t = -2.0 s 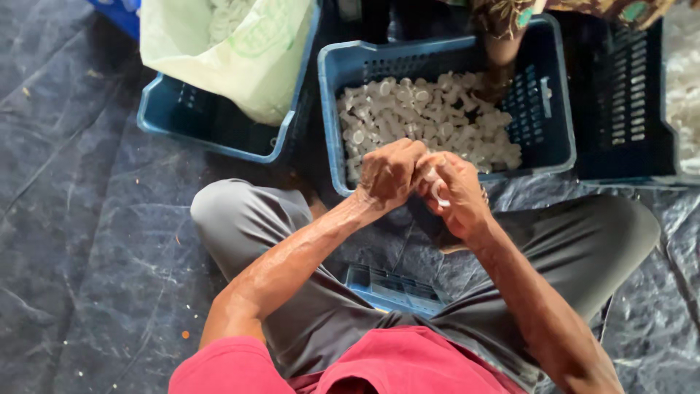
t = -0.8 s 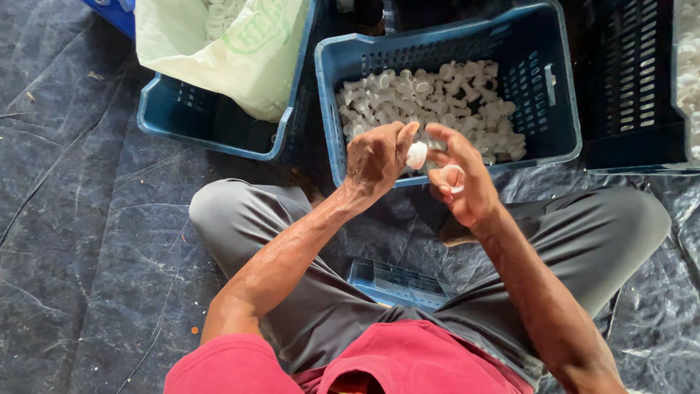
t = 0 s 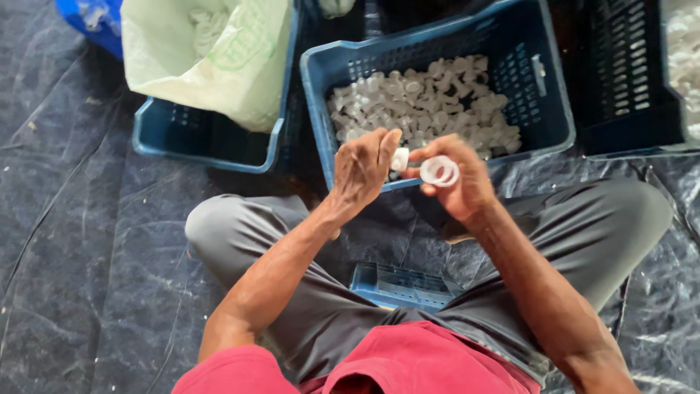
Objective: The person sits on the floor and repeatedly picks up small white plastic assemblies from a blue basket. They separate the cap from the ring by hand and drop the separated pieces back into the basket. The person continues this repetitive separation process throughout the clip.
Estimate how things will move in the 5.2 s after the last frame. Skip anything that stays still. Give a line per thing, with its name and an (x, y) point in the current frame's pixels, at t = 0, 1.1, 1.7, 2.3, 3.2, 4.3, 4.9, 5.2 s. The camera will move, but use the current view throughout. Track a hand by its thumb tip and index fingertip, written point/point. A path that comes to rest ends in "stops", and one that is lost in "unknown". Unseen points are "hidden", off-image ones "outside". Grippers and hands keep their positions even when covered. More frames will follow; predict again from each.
bunch of white plastic rings: (440, 172) (519, 153) hidden hidden (443, 181) (454, 188) (444, 187) (440, 186)
white plastic cap: hidden hidden hidden hidden (423, 157) (411, 165) stops
left hand: (393, 132)/(385, 148) (360, 94)/(362, 94) (250, 77)/(275, 79) (287, 85)/(310, 85) (412, 170)/(404, 164) (406, 176)/(394, 172) stops
right hand: (445, 143)/(428, 147) (515, 125)/(508, 128) (384, 184)/(367, 173) (378, 184)/(384, 183) (438, 149)/(427, 154) (432, 167)/(426, 148) (419, 161)/(415, 164) (427, 151)/(419, 157)

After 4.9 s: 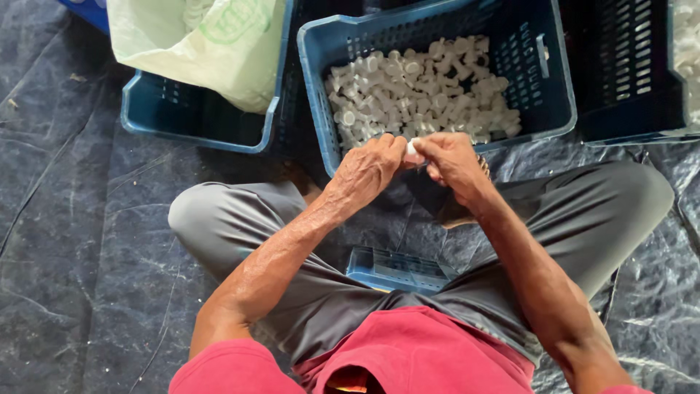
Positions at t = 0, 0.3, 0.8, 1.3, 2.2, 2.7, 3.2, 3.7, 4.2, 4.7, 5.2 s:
bunch of white plastic rings: (444, 169) (439, 169) (446, 159) (434, 163) (542, 149) (509, 144) (474, 138) (438, 132) (441, 146) (439, 148) (438, 151)
white plastic cap: (413, 150) (413, 150) (415, 157) (402, 138) hidden hidden hidden hidden hidden hidden hidden
left hand: (403, 160)/(394, 153) (401, 158)/(392, 152) (407, 166)/(395, 158) (400, 155)/(387, 148) (380, 118)/(370, 95) (302, 52)/(297, 48) (305, 56)/(298, 50) (395, 119)/(392, 109) (398, 102)/(390, 127) (398, 105)/(394, 119) (393, 104)/(388, 121)
right hand: (418, 143)/(414, 146) (427, 132)/(419, 139) (447, 123)/(426, 136) (430, 131)/(416, 144) (551, 118)/(545, 122) (403, 153)/(391, 143) (395, 171)/(384, 161) (417, 136)/(410, 127) (430, 114)/(423, 107) (414, 129)/(407, 124) (425, 118)/(416, 120)

